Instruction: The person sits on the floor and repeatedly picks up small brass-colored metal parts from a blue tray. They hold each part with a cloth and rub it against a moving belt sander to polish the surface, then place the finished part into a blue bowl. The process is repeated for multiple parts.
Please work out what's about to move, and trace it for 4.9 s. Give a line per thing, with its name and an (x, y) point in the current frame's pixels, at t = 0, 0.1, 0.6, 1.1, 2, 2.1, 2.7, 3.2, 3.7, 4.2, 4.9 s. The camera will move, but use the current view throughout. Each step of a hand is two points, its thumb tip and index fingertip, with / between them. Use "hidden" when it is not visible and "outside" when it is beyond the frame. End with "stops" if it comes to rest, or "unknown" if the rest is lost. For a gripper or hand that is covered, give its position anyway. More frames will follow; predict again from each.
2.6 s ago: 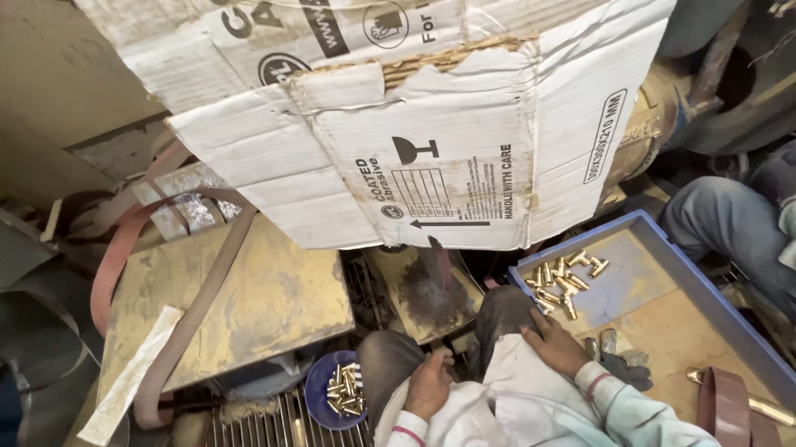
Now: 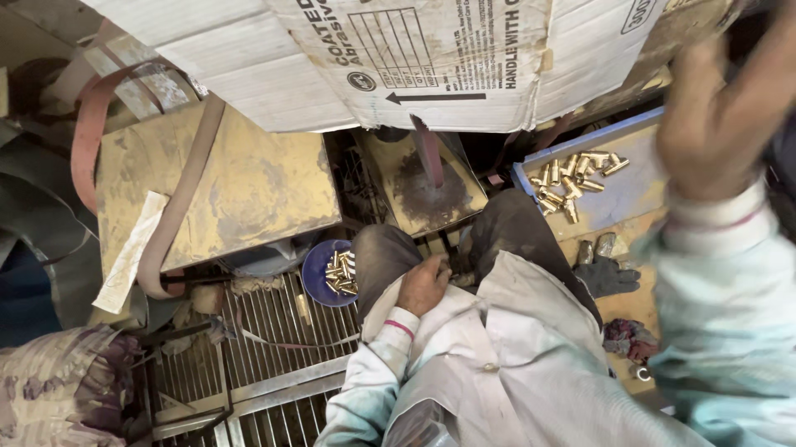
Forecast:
small blue and pink cloth rag: (629, 338) (629, 338) (629, 338) (629, 338) (604, 329) (598, 324) (508, 228) (363, 261) (388, 232) (388, 242) (349, 256)
brass tee fitting: hidden hidden hidden hidden hidden hidden hidden hidden hidden (552, 207) (579, 223)
left hand: (447, 271)/(445, 255) (448, 270)/(445, 255) (464, 269)/(464, 258) (431, 274)/(443, 258) (441, 271)/(445, 256) (443, 272)/(446, 256) (471, 275)/(456, 231) (373, 273)/(356, 255) (386, 246)/(366, 225) (397, 270)/(372, 245) (390, 250)/(386, 245)
right hand: (700, 57)/outside (597, 145)/(657, 89) (496, 246)/(499, 221) (533, 237)/(536, 225) (579, 341)/(604, 327) (576, 334)/(603, 317) (512, 247)/(511, 226) (475, 249)/(471, 232) (568, 198)/(576, 202) (548, 202)/(563, 200) (592, 211)/(579, 208)

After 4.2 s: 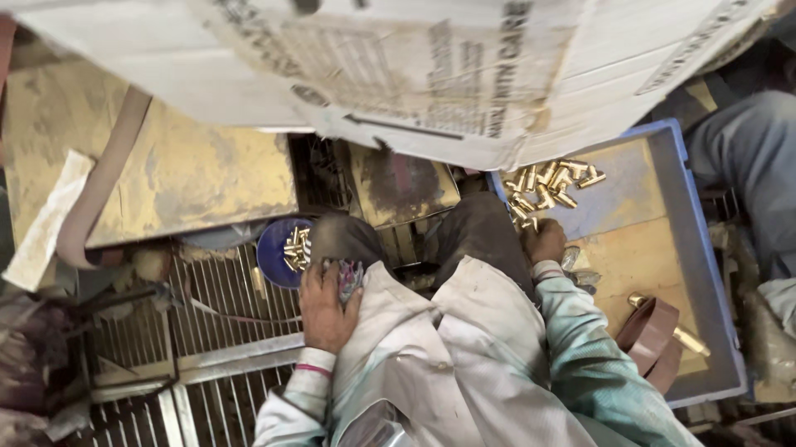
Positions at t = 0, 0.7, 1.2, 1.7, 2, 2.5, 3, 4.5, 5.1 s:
small blue and pink cloth rag: (346, 277) (308, 283) (282, 288) (311, 288) (361, 278) (386, 266) (376, 245) (385, 219) (384, 217)
brass tee fitting: (529, 225) (555, 258) (436, 276) (411, 270) (404, 263) (424, 257) (415, 230) (418, 221) (421, 222)
left hand: (358, 289)/(333, 260) (354, 261)/(349, 254) (317, 283)/(302, 267) (346, 282)/(340, 270) (395, 276)/(388, 254) (410, 268)/(401, 252) (404, 241)/(398, 232) (411, 222)/(404, 214) (409, 221)/(402, 217)
right hand: (526, 220)/(542, 218) (570, 248)/(557, 242) (437, 275)/(434, 266) (415, 267)/(411, 255) (404, 276)/(401, 252) (426, 266)/(424, 245) (422, 240)/(414, 218) (422, 221)/(423, 206) (423, 209)/(419, 213)

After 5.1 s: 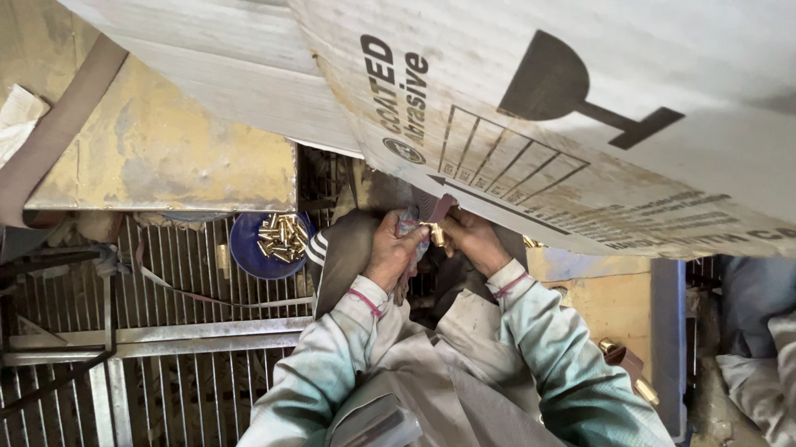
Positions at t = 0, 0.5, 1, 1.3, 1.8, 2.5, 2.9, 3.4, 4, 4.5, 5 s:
small blue and pink cloth rag: (412, 232) (412, 251) (417, 261) (416, 246) (415, 239) (413, 242) (407, 249) (410, 256) (410, 247) (406, 234) (405, 233)
brass tee fitting: (434, 232) (434, 257) (446, 266) (442, 244) (441, 233) (437, 237) (438, 241) (434, 271) (434, 253) (431, 236) (432, 230)
left hand: (423, 230)/(415, 223) (425, 256)/(412, 235) (432, 273)/(417, 249) (428, 257)/(415, 241) (430, 239)/(420, 226) (426, 246)/(415, 230) (411, 239)/(408, 227) (426, 267)/(421, 250) (423, 251)/(414, 235) (420, 236)/(412, 222) (419, 236)/(411, 227)
right hand: (439, 219)/(432, 221) (441, 258)/(435, 247) (449, 277)/(450, 254) (447, 256)/(449, 236) (444, 241)/(445, 222) (443, 244)/(443, 228) (442, 247)/(444, 229) (444, 265)/(431, 255) (452, 256)/(440, 239) (446, 238)/(437, 222) (434, 236)/(435, 220)

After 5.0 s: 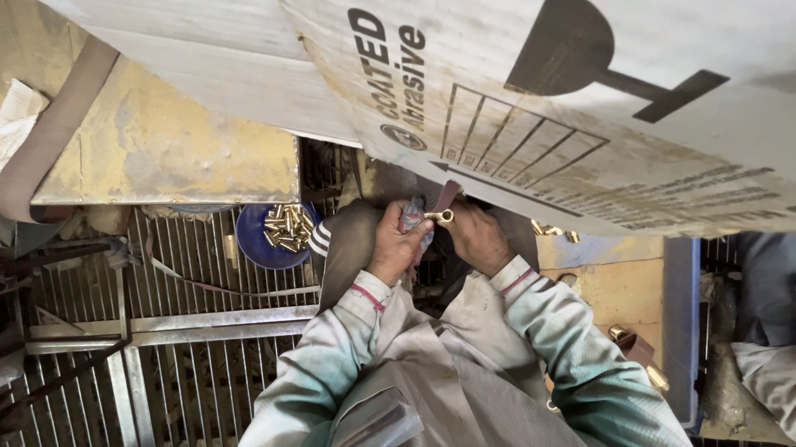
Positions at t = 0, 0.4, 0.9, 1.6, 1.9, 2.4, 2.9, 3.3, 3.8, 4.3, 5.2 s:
small blue and pink cloth rag: (414, 220) (414, 220) (415, 215) (410, 252) (391, 287) (398, 286) (415, 229) (416, 214) (411, 216) (394, 263) (303, 287)
brass tee fitting: (442, 216) (435, 216) (438, 212) (453, 272) (429, 320) (434, 298) (442, 220) (437, 207) (436, 207) (434, 280) hidden
left hand: (429, 223)/(420, 213) (426, 219)/(419, 208) (427, 214)/(420, 204) (426, 270)/(406, 224) (395, 308)/(395, 258) (413, 304)/(400, 275) (428, 231)/(418, 215) (429, 213)/(421, 202) (425, 213)/(418, 206) (401, 278)/(395, 237) (323, 297)/(305, 282)
right hand: (444, 222)/(445, 206) (439, 217)/(443, 203) (443, 200)/(436, 195) (452, 287)/(477, 249) (428, 330)/(440, 320) (436, 318)/(442, 294) (451, 230)/(460, 197) (448, 208)/(454, 178) (444, 192)/(435, 197) (444, 293)/(460, 277) (414, 305)/(409, 287)

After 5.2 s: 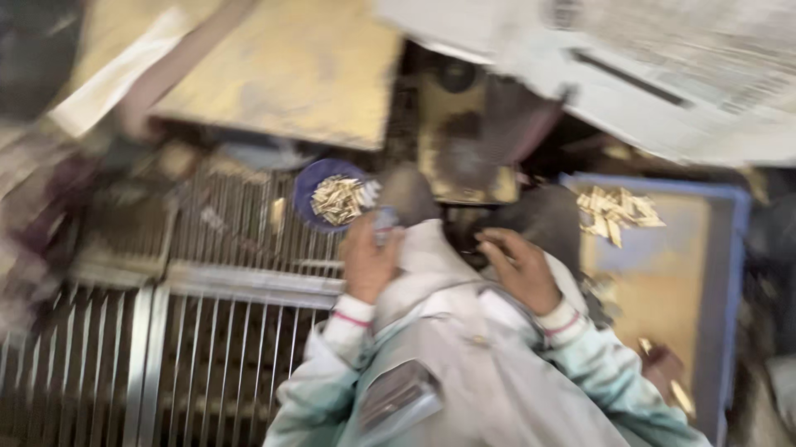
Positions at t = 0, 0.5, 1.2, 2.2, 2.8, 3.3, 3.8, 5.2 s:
small blue and pink cloth rag: (383, 223) (409, 213) (406, 210) (449, 248) (474, 230) (483, 201) (484, 195) (481, 194)
brass tee fitting: hidden hidden (580, 234) (509, 257) (504, 236) (509, 199) (508, 189) (505, 192)
left hand: (399, 235)/(385, 221) (423, 213)/(413, 201) (416, 214)/(408, 199) (459, 256)/(457, 237) (487, 245)/(483, 220) (493, 205)/(486, 194) (499, 190)/(492, 180) (495, 186)/(486, 182)
right hand: (487, 250)/(483, 236) (594, 263)/(602, 257) (578, 236)/(581, 244) (517, 260)/(509, 237) (507, 244)/(513, 221) (518, 207)/(523, 185) (513, 197)/(518, 181) (511, 178)/(500, 191)

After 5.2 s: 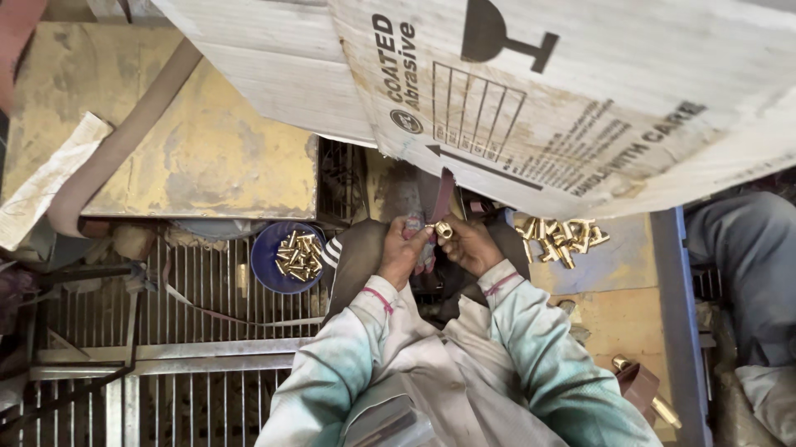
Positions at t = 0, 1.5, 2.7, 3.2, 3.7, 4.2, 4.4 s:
small blue and pink cloth rag: (418, 236) (419, 237) (420, 238) (417, 244) (398, 293) (375, 321) (375, 315)
brass tee fitting: (442, 230) (440, 232) (439, 231) (441, 250) (418, 301) (376, 320) (384, 312)
left hand: (429, 228)/(422, 222) (431, 234)/(424, 225) (431, 231)/(423, 225) (429, 251)/(413, 230) (398, 301)/(407, 271) (369, 320)/(385, 295) (373, 311)/(384, 287)
right hand: (446, 214)/(439, 228) (455, 238)/(447, 220) (445, 224)/(445, 207) (456, 245)/(453, 236) (425, 317)/(439, 306) (378, 343)/(378, 337) (387, 336)/(396, 307)

